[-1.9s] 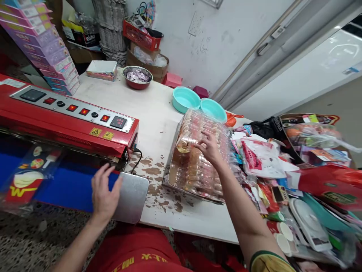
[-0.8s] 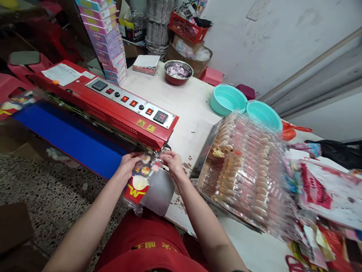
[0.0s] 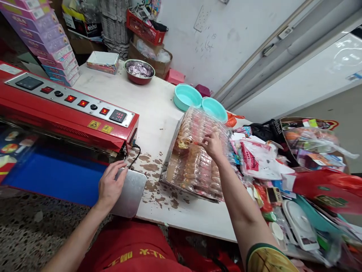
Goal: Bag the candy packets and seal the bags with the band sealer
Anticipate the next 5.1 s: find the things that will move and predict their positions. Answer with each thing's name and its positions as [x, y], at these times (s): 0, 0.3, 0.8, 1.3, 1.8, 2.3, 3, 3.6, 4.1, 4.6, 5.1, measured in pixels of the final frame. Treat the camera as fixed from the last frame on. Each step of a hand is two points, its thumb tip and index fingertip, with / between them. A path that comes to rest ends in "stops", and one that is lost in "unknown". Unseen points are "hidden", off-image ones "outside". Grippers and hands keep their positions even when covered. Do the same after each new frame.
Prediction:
bagged fries-shaped candy packet: [188, 142] [183, 151] [125, 206] [97, 184] [29, 169] [29, 169] [29, 169] hidden hidden hidden hidden
bagged fries-shaped candy packet: hidden hidden hidden hidden [187, 137] [138, 190] [94, 186] [24, 164] [24, 164] [24, 164] hidden
bagged fries-shaped candy packet: hidden hidden hidden hidden hidden hidden hidden [188, 134] [144, 180] [109, 194] [50, 178]
left hand: [126, 169]/[127, 166] [145, 165]/[141, 148] [129, 168]/[128, 164] [100, 160]/[96, 159] [102, 165]/[94, 157] [153, 160]/[154, 151] [104, 161]/[98, 159] [108, 166]/[103, 160] [146, 153]/[146, 151] [114, 161]/[110, 161] [82, 155]/[63, 148]
right hand: [196, 141]/[202, 144] [200, 148]/[199, 146] [140, 171]/[144, 168] [125, 151]/[132, 149] [195, 137]/[197, 138] [166, 168]/[163, 166] [120, 154]/[127, 152] [195, 130]/[197, 133] [159, 162]/[158, 160] [125, 158]/[130, 157] [194, 129]/[200, 125]

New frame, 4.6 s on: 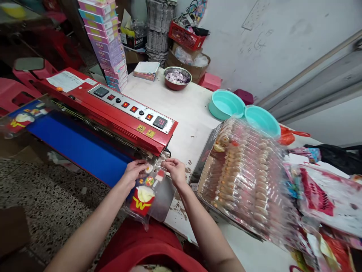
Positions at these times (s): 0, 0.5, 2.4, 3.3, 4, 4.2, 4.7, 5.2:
bagged fries-shaped candy packet: [145, 193] [107, 168] hidden hidden hidden hidden hidden hidden
bagged fries-shaped candy packet: hidden [237, 142] [102, 161] [102, 161] hidden hidden hidden hidden
bagged fries-shaped candy packet: hidden hidden hidden [170, 205] [142, 188] [129, 181] [94, 151] [94, 151]
bagged fries-shaped candy packet: hidden hidden hidden hidden hidden hidden [248, 133] [185, 200]
left hand: [152, 163]/[148, 161] [128, 152]/[116, 144] [132, 157]/[124, 149] [174, 168]/[170, 161] [149, 161]/[143, 159] [132, 155]/[123, 150] [145, 165]/[140, 157] [182, 164]/[180, 162]
right hand: [162, 162]/[165, 161] [237, 143]/[246, 139] unknown

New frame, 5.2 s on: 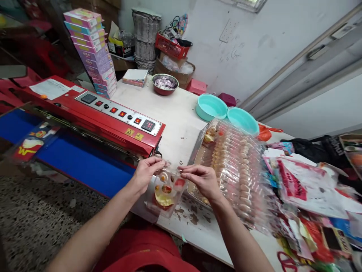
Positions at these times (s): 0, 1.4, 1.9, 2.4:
bagged fries-shaped candy packet: [166, 191] hidden [59, 158] [59, 158]
bagged fries-shaped candy packet: hidden [229, 206] [208, 208] [145, 203]
left hand: [167, 162]/[167, 162] [215, 209]/[224, 211] [209, 181]/[204, 173] [152, 163]/[148, 165]
right hand: [182, 174]/[183, 173] [236, 223]/[240, 220] [228, 192]/[227, 192] [159, 171]/[162, 170]

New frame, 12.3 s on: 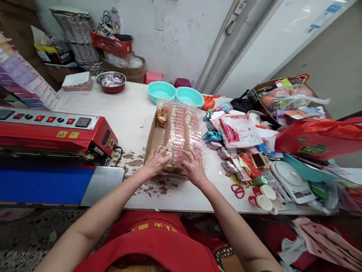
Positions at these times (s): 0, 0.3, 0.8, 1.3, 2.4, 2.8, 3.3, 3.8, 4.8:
bagged fries-shaped candy packet: [174, 162] [164, 156] [114, 178] [107, 188] [100, 183] [95, 186] [94, 188] [96, 189] [98, 187]
left hand: [168, 160]/[169, 161] [163, 140]/[163, 140] [113, 174]/[118, 163] [107, 180]/[111, 173] [84, 177]/[84, 174] [64, 199]/[65, 204] [95, 201]/[88, 181] [102, 197]/[102, 180] [102, 197]/[102, 176]
right hand: [180, 164]/[180, 165] [179, 145]/[181, 148] [134, 150]/[138, 154] [130, 161]/[133, 165] [119, 174]/[130, 176] [118, 174]/[130, 175] [121, 171]/[126, 165] [113, 172]/[114, 171] [115, 168]/[123, 164]

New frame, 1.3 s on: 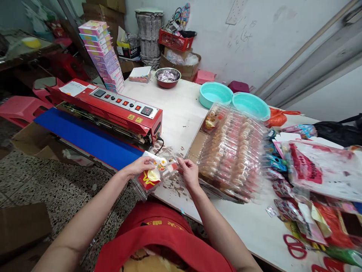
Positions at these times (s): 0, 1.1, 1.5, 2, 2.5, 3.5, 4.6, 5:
bagged fries-shaped candy packet: [155, 174] [147, 167] [144, 168] [143, 169] [143, 170] [145, 169] [144, 170] [142, 171]
left hand: [157, 168]/[158, 162] [137, 156]/[136, 154] [122, 168]/[120, 172] [142, 180]/[140, 161] [146, 179]/[149, 164] [146, 178]/[149, 161] [149, 165]/[151, 165] [152, 164]/[152, 166]
right hand: [181, 158]/[179, 162] [164, 165]/[172, 171] [164, 165]/[172, 170] [166, 163]/[170, 159] [159, 161]/[160, 161] [161, 158]/[166, 157] [163, 168]/[165, 159] [163, 165]/[164, 158]

